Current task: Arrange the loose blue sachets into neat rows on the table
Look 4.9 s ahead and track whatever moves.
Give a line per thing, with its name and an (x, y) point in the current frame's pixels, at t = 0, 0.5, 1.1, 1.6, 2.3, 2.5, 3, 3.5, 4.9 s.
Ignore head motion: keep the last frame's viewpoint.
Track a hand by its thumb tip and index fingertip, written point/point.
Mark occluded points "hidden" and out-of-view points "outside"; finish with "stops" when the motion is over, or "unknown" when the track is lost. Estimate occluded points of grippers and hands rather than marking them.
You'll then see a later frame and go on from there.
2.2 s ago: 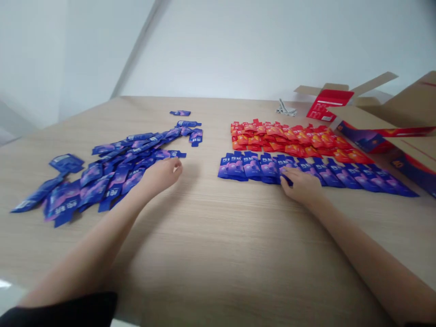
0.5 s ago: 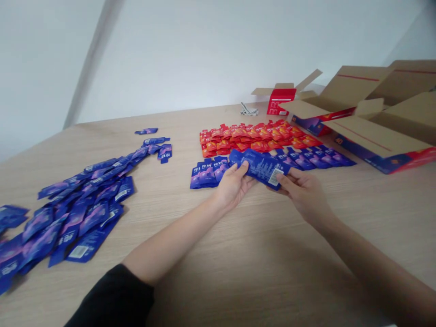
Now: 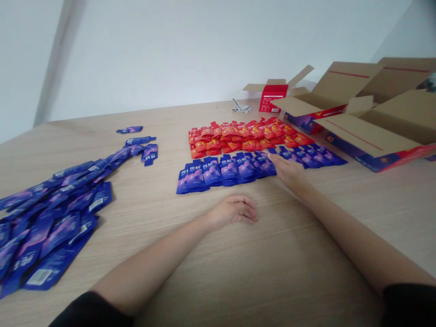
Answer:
blue sachet: (150, 153) (150, 153) (148, 156) (154, 146) (299, 178) (294, 159) (287, 157) stops
blue sachet: hidden hidden hidden hidden hidden hidden hidden (76, 247) (134, 208)
left hand: (251, 212)/(254, 208) (245, 216)/(251, 218) (140, 150)/(137, 151) (157, 152)/(155, 149) (282, 175)/(276, 176) (272, 169)/(269, 162) (266, 177)/(263, 170) (110, 201)/(103, 192) (130, 221)/(142, 203)
right hand: (278, 164)/(267, 156) (272, 176)/(261, 170) (235, 194)/(231, 196) (255, 206)/(245, 208) (319, 173)/(315, 173) (310, 161)/(302, 156) (282, 170)/(274, 167) (282, 177)/(275, 171) (252, 225)/(243, 226)

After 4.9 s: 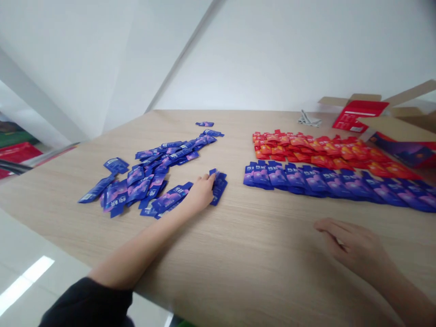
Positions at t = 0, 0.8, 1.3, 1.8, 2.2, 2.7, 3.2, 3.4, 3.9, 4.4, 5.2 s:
blue sachet: (217, 180) (383, 255) (416, 202) outside (427, 186) (412, 189) (412, 189) (412, 189) (412, 189) hidden hidden
blue sachet: (219, 193) (219, 193) (219, 193) (219, 193) (219, 193) (221, 185) (224, 177) (231, 182) (372, 221) (411, 185) (429, 194)
left hand: (211, 189)/(218, 178) (365, 224)/(353, 228) (381, 195)/(388, 198) (383, 194)/(381, 185) (386, 201)/(374, 187) (255, 168)/(245, 164) (219, 185)/(216, 184) (237, 170)/(237, 173) (360, 202)/(377, 203) (351, 215)/(360, 223) (295, 202)/(295, 207)
right hand: (327, 233)/(314, 230) (365, 232)/(347, 235) outside/(421, 210) outside (398, 196)/(378, 182) (407, 204)/(391, 197) (367, 223)/(353, 221) (363, 231)/(346, 222) (414, 240)/(399, 219) outside/(419, 181) outside/(420, 199)

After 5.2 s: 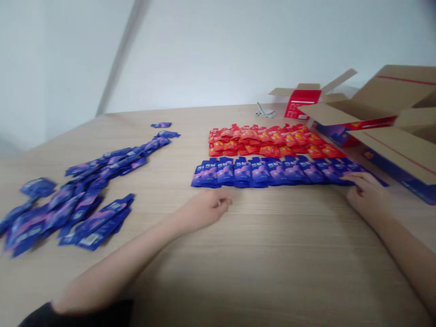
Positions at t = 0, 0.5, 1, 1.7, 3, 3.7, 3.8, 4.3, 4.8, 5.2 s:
blue sachet: (102, 216) (124, 213) (183, 212) (308, 210) (355, 168) (350, 166) (348, 166) (354, 172) stops
blue sachet: hidden hidden (135, 213) (135, 213) (135, 213) (135, 213) (135, 213) (135, 213) (131, 228) (139, 226)
left hand: (225, 203)/(227, 208) (124, 225)/(116, 212) unknown
right hand: (352, 186)/(339, 179) (306, 207)/(294, 204) (239, 244)/(227, 238) (323, 231)/(306, 212) (373, 172)/(355, 165) (365, 176)/(349, 169) (364, 178)/(346, 172) (370, 184)/(355, 178) (339, 200)/(332, 203) (285, 238)/(274, 241)

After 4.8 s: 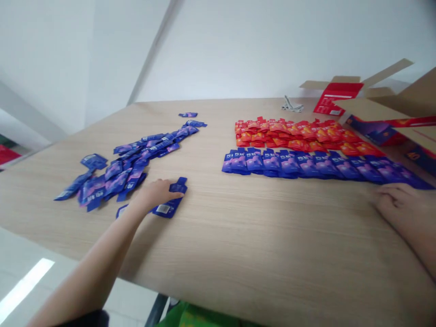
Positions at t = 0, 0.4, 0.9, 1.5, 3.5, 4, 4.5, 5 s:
blue sachet: (171, 200) (183, 197) (333, 202) outside outside hidden hidden hidden
blue sachet: (123, 212) (123, 212) (123, 212) (123, 212) (123, 212) (139, 206) (183, 190) (245, 204)
left hand: (182, 191)/(170, 187) (202, 184)/(199, 182) (320, 192)/(311, 201) (345, 207)/(333, 222) (261, 204)/(263, 196) (140, 219)/(145, 201) (203, 189)/(206, 187) (228, 207)/(231, 200)
right hand: (377, 194)/(368, 197) (321, 220)/(309, 222) (345, 224)/(321, 221) outside unknown

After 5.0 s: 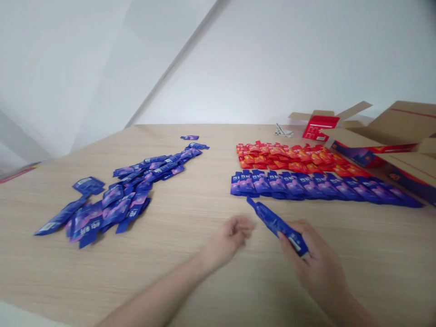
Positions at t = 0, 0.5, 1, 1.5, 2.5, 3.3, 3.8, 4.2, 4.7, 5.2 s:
blue sachet: (281, 229) (235, 223) (232, 219) (234, 217) stops
blue sachet: hidden hidden (138, 208) (139, 205) (285, 238) (251, 218) stops
blue sachet: hidden hidden hidden (133, 207) (251, 285) (209, 234) (249, 227) (281, 237) (275, 235) (270, 215)
left hand: (248, 234)/(249, 226) (168, 198)/(169, 192) (144, 216)/(129, 201) (129, 210)/(130, 202) (256, 308)/(261, 270) (211, 235)/(209, 227) (240, 250)/(244, 228) (274, 244)/(264, 233) (272, 225)/(271, 246) (257, 237)/(258, 221)
right hand: (283, 235)/(279, 231) (242, 237)/(230, 223) (225, 240)/(226, 216) (238, 246)/(229, 233) (293, 226)/(288, 227) (263, 238)/(250, 223) (259, 238)/(248, 224) (285, 230)/(274, 221) (298, 264)/(277, 247) (285, 231)/(268, 223)

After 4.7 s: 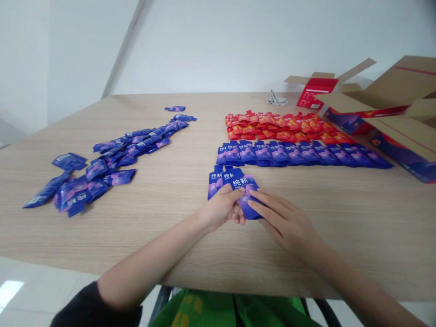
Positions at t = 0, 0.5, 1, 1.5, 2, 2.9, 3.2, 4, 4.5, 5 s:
blue sachet: (248, 195) (249, 181) stops
blue sachet: hidden hidden hidden hidden (152, 150) (248, 199) (266, 200) (265, 183) stops
left hand: (247, 188)/(245, 205) (237, 200)/(240, 187) (217, 182)/(221, 177) (130, 133)/(121, 129) (162, 152)/(156, 148) (245, 186)/(240, 188) (251, 183)/(257, 206) (251, 206)/(257, 196) (211, 154)/(209, 146) (170, 159)/(167, 160)
right hand: (265, 217)/(246, 204) (262, 194)/(247, 187) (257, 202)/(251, 196) (259, 200)/(254, 198) (267, 197)/(260, 197) (259, 212)/(249, 196) (287, 215)/(275, 204) (278, 201)/(264, 192) (275, 198)/(265, 190) (279, 196)/(269, 196)

